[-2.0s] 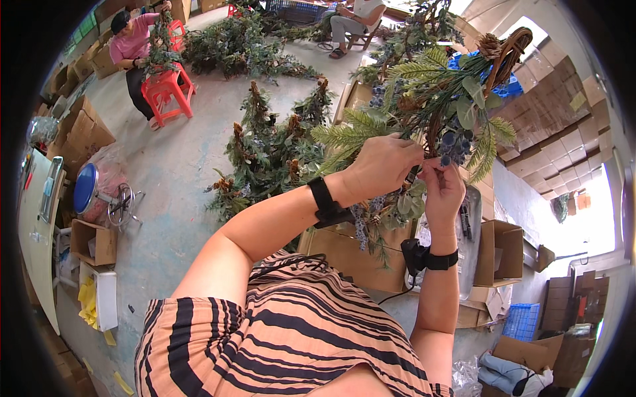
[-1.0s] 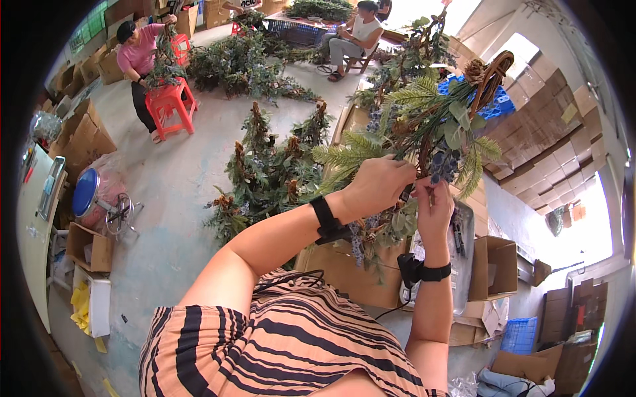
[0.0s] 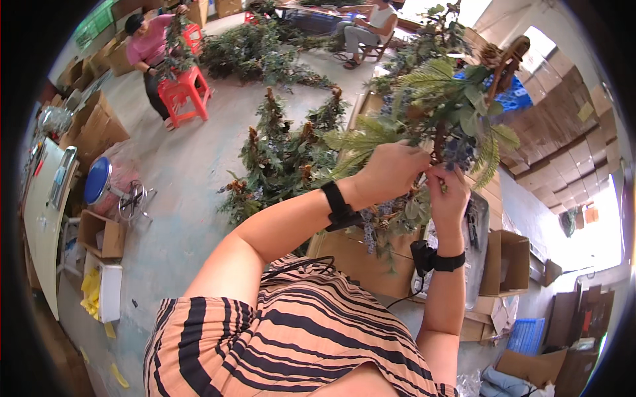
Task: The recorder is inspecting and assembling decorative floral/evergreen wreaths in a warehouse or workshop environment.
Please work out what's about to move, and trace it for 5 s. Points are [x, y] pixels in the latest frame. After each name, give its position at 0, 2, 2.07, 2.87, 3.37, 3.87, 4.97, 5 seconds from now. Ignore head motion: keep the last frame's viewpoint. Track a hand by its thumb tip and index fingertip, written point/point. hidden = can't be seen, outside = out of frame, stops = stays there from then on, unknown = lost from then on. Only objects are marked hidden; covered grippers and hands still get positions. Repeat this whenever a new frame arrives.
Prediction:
cone-shaped rattan tree with greenery and blue berries: [432, 131] [449, 151] [449, 151] [209, 104] [157, 107] [143, 168] [173, 111] [176, 107]
left hand: [421, 171]/[423, 169] [415, 172]/[426, 146] [444, 128]/[448, 96] unknown
right hand: [431, 175]/[434, 173] [457, 202]/[458, 198] [460, 209]/[460, 205] [444, 225]/[442, 221] [390, 209]/[387, 206] [377, 213]/[375, 211] [205, 105]/[210, 89] [202, 102]/[209, 84]

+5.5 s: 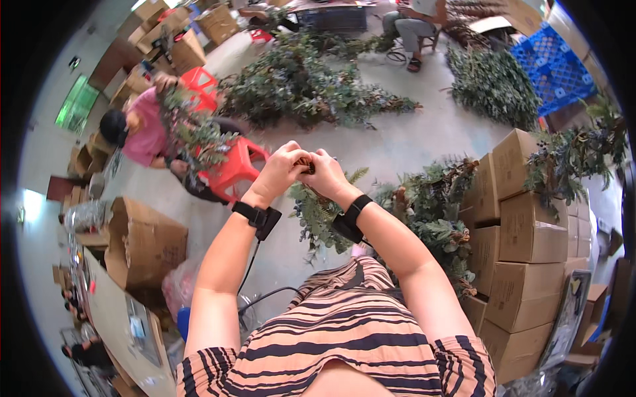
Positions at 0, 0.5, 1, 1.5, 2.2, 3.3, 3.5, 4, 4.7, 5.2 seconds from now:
cone-shaped rattan tree with greenery and blue berries: [323, 206] [372, 140] [411, 147] [419, 165] [442, 168] hidden hidden hidden hidden hidden
metal tray of tools and tags: [566, 320] [566, 320] [566, 320] [566, 320] [566, 320] [566, 320] [568, 314] [568, 295] [583, 263] [601, 242]
left hand: [304, 165]/[309, 159] [254, 161]/[255, 158] [266, 79]/[265, 81] [379, 58]/[379, 59] [505, 88]/[503, 88] [566, 284]/[562, 291] [560, 300]/[554, 301] [546, 284]/[545, 283] [569, 286]/[568, 288] [561, 249]/[559, 251]
right hand: [301, 177]/[305, 160] [375, 130]/[383, 127] [409, 156]/[416, 159] [390, 154]/[394, 161] [425, 156]/[423, 160] [481, 120]/[479, 119] [493, 100]/[491, 98] [502, 94]/[501, 92] [506, 99]/[506, 99] [508, 90]/[507, 91]

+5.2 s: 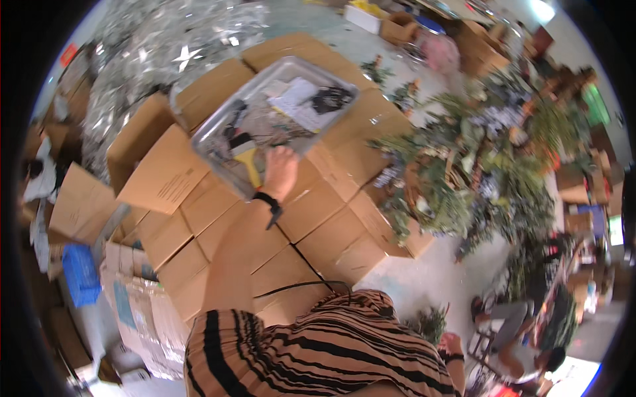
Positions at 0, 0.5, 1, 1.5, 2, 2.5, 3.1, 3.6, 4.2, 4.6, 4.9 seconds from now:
cone-shaped rattan tree with greenery and blue berries: [472, 159] [472, 159] [471, 137] [471, 124] [467, 125] [461, 134] [463, 145] [478, 136] [460, 133] [470, 129] [470, 130]
metal tray of tools and tags: [275, 124] [410, 159] stops
left hand: [292, 163]/[292, 161] [333, 147]/[330, 120] [560, 75]/[527, 31] [558, 61]/[524, 43] [547, 39]/[527, 27] [548, 19]/[530, 15] unknown
right hand: [442, 336]/[440, 336] [460, 304]/[459, 304] [494, 186]/[502, 175] [458, 168]/[468, 150] [451, 176]/[466, 165] [492, 187]/[501, 177] [472, 194]/[476, 187] [494, 199]/[494, 196] [474, 196]/[474, 190] [450, 192]/[455, 181] [469, 184]/[470, 177]

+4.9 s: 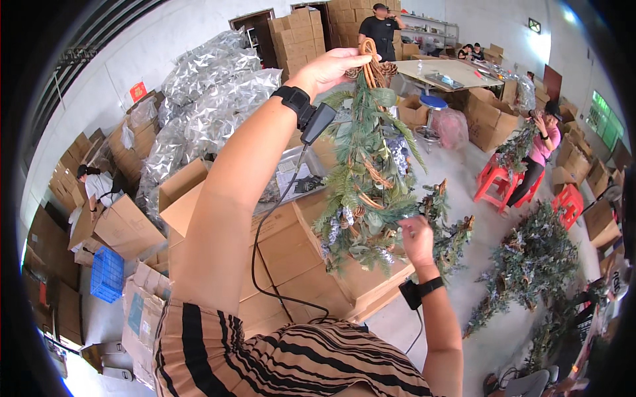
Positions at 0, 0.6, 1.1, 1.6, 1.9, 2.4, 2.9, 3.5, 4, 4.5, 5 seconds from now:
cone-shaped rattan tree with greenery and blue berries: [370, 169] [390, 168] [388, 177] [385, 189] [380, 183] [385, 189] [383, 184] [380, 186] [378, 183] [382, 187] [387, 192]
left hand: [371, 56]/[380, 59] [410, 57]/[401, 59] [415, 42]/[389, 38] [418, 54]/[402, 54] [415, 59]/[399, 57] [424, 64]/[406, 61] [420, 61]/[399, 56] [419, 62]/[399, 60] [422, 61]/[407, 58] [423, 60]/[404, 53] [416, 50]/[402, 48]
right hand: [407, 225]/[406, 219] [455, 162]/[465, 156] [472, 188]/[472, 185] [442, 219]/[444, 218] [412, 218]/[414, 218] [392, 194]/[403, 199] [415, 191]/[421, 189] [409, 201]/[416, 193] [400, 235]/[407, 224] [385, 240]/[384, 233] [358, 255]/[356, 252]

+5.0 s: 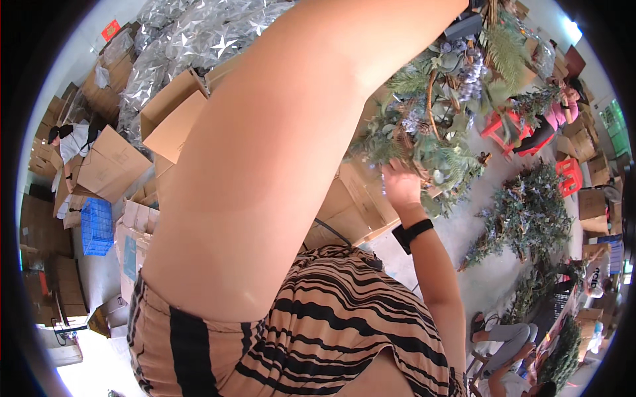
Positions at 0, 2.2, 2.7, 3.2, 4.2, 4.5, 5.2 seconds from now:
thin wire tie: hidden hidden hidden hidden [369, 152] [369, 165] [384, 185]
left hand: outside outside [282, 98]/[277, 96] [257, 97]/[255, 99] [367, 157]/[367, 161] [356, 98]/[345, 96] [330, 100]/[325, 91]
right hand: [389, 176]/[388, 172] [450, 185]/[448, 184] [425, 205]/[423, 203] [392, 197]/[390, 193] [374, 154]/[369, 148] [373, 167]/[369, 160] [387, 194]/[383, 187]

